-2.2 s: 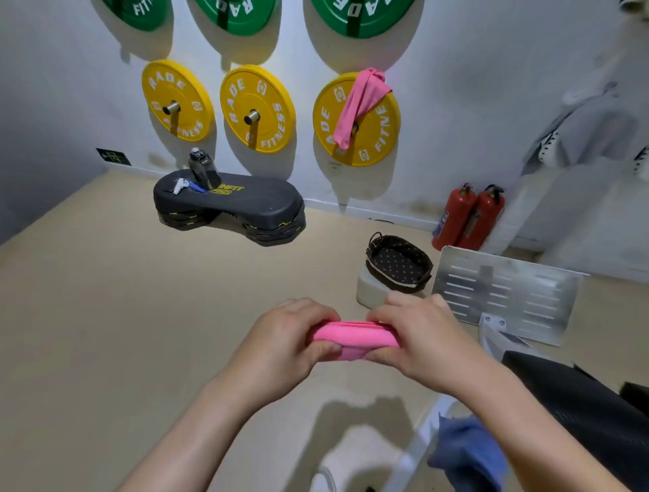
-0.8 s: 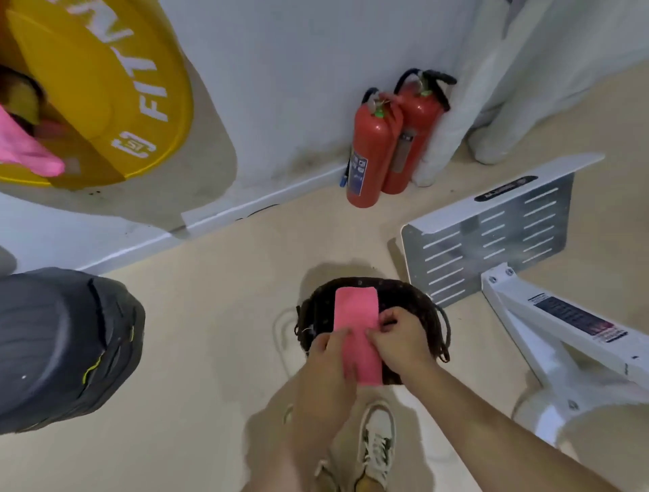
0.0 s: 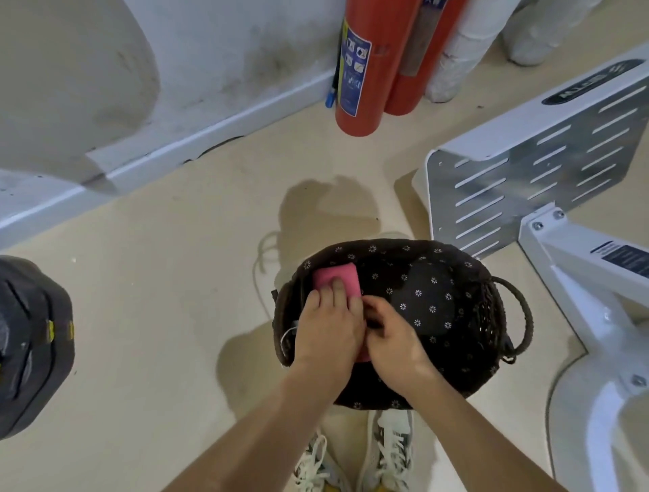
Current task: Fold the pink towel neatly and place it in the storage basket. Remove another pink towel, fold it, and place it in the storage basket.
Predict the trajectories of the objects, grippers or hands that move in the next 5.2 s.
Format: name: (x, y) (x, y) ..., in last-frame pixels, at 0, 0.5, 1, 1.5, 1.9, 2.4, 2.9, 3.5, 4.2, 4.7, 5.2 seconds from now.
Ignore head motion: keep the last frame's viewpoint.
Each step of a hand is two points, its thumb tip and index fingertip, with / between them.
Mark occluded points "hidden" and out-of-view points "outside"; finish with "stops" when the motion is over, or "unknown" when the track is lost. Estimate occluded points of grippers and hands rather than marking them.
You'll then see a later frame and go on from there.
left hand: (354, 313)/(349, 288) (338, 327)/(340, 300) unknown
right hand: (367, 332)/(351, 300) (382, 341)/(372, 301) unknown

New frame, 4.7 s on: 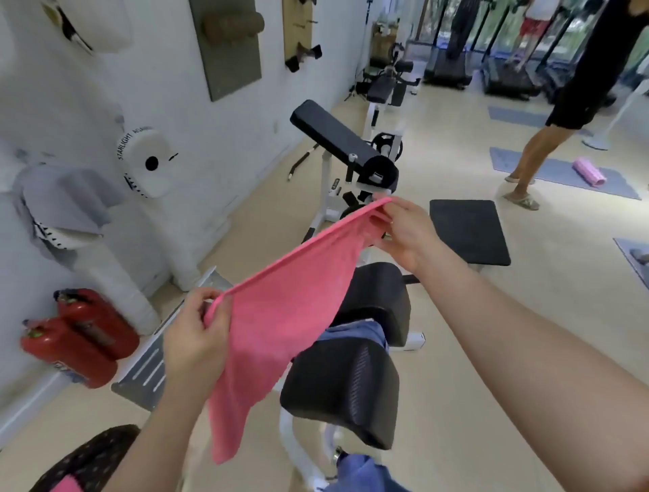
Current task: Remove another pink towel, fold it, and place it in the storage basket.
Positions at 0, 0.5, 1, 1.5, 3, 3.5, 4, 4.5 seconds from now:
pink towel: (284, 309) (361, 324) (363, 341) (367, 335) (360, 316) (359, 320) (358, 321) (365, 334)
left hand: (226, 297)/(229, 297) (372, 391)/(375, 379) (397, 377)/(404, 380) (367, 260)/(365, 264) (385, 307)/(375, 296) (357, 402)/(348, 414) (342, 417)/(325, 433) (363, 454)/(353, 440)
right hand: (382, 210)/(368, 199) (437, 275)/(424, 276) (435, 293)/(427, 288) (399, 283)/(402, 278) (400, 252)/(394, 246) (403, 372)/(370, 364) (385, 368)/(377, 370) (408, 378)/(406, 379)

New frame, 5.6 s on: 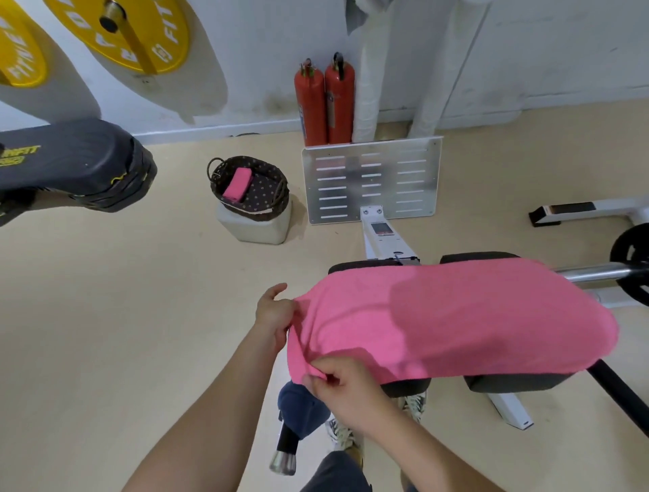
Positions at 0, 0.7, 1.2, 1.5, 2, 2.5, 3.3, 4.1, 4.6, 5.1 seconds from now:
pink towel: (446, 320) (467, 316) (528, 329) (507, 327) (516, 330) (518, 334) (520, 333) (523, 327) (577, 329) outside
left hand: (295, 316)/(291, 290) (328, 255)/(328, 215) (524, 249)/(558, 222) (538, 279)/(549, 258) (567, 308)/(572, 306) (589, 308)/(578, 302) (594, 310)/(580, 302) (603, 313)/(585, 311) (633, 320)/(638, 318) outside
right hand: (304, 376)/(328, 389) (406, 358)/(396, 353) (603, 358)/(596, 352) (591, 353)/(593, 358) (587, 362)/(599, 361) (591, 364)/(598, 361) (593, 345)/(624, 343) (588, 344)/(604, 348) outside outside

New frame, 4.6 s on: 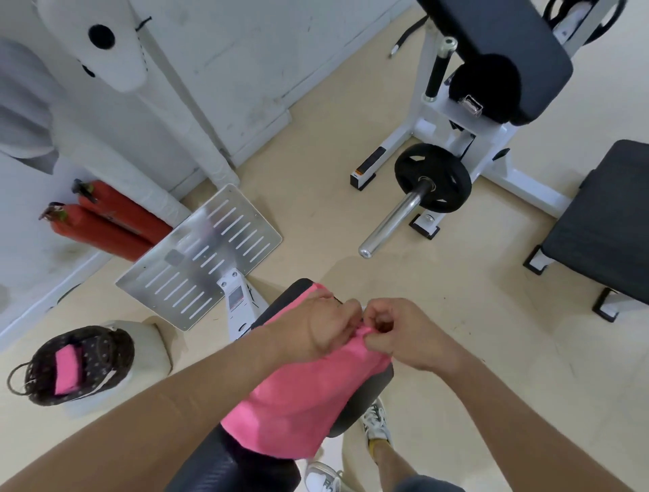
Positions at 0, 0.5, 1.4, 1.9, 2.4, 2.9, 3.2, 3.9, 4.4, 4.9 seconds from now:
pink towel: (304, 385) (265, 397) (178, 487) (191, 262) (278, 346) (299, 358) (306, 369) (315, 372) (321, 389) (294, 350)
left hand: (352, 324)/(350, 324) (239, 388)/(244, 374) outside (100, 360)/(98, 327) (210, 452)/(238, 417) (281, 470)/(274, 458) outside/(297, 463) (281, 479)/(301, 452) (304, 466)/outside (221, 370)/(235, 363)
right hand: (370, 342)/(375, 337) (288, 313)/(264, 332) (269, 260)/(256, 261) (310, 216)/(297, 214) (374, 314)/(360, 320) (395, 338)/(382, 325) (410, 345)/(377, 321) (417, 359)/(394, 363) (412, 345)/(409, 351) (329, 269)/(338, 280)

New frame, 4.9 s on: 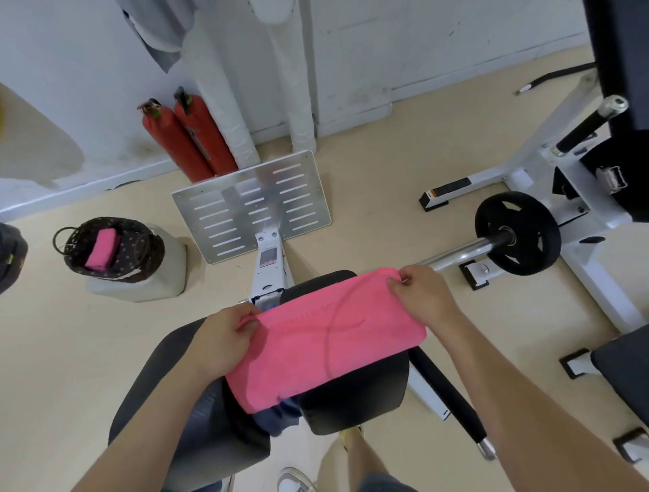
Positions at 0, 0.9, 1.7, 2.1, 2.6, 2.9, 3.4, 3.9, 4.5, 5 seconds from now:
pink towel: (327, 337) (348, 329) (324, 276) (286, 114) (333, 333) (335, 334) (339, 349) (343, 368) (339, 346) (339, 344)
left hand: (253, 320)/(268, 321) (368, 276)/(370, 276) (323, 224)/(324, 213) (226, 141)/(215, 86) (314, 404)/(320, 383) (337, 387)/(345, 361) (341, 434)/(358, 413) (344, 378)/(343, 388) (304, 302)/(302, 308) (302, 298)/(301, 310)
right hand: (392, 277)/(396, 291) (373, 281)/(372, 269) (372, 247)/(372, 244) (325, 127)/(312, 117) (388, 368)/(391, 369) (396, 382)/(385, 377) (406, 411)/(372, 382) (382, 360)/(377, 359) (348, 301)/(339, 275) (346, 290)/(341, 284)

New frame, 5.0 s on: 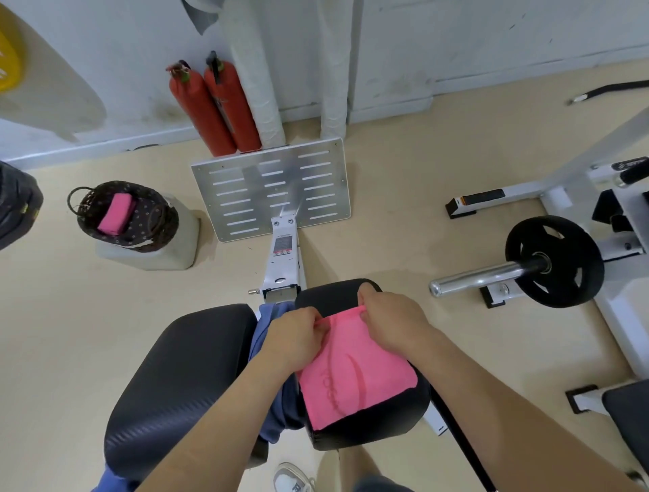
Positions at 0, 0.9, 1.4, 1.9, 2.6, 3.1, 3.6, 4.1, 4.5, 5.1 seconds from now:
pink towel: (355, 367) (352, 367) (350, 332) (346, 360) (348, 333) (355, 328) (357, 324) (235, 380) hidden hidden
left hand: (322, 311)/(318, 323) (329, 334)/(314, 334) (321, 368)/(327, 350) (337, 406)/(341, 381) (328, 319)/(318, 320) (339, 334)/(348, 323) (327, 325)/(334, 309) (255, 420)/(242, 358) unknown
right hand: (370, 309)/(365, 301) (369, 317)/(370, 316) (400, 357)/(388, 346) (359, 356)/(347, 341) (364, 313)/(364, 308) (361, 314)/(358, 300) (365, 343)/(354, 308) (207, 372)/(220, 320) unknown

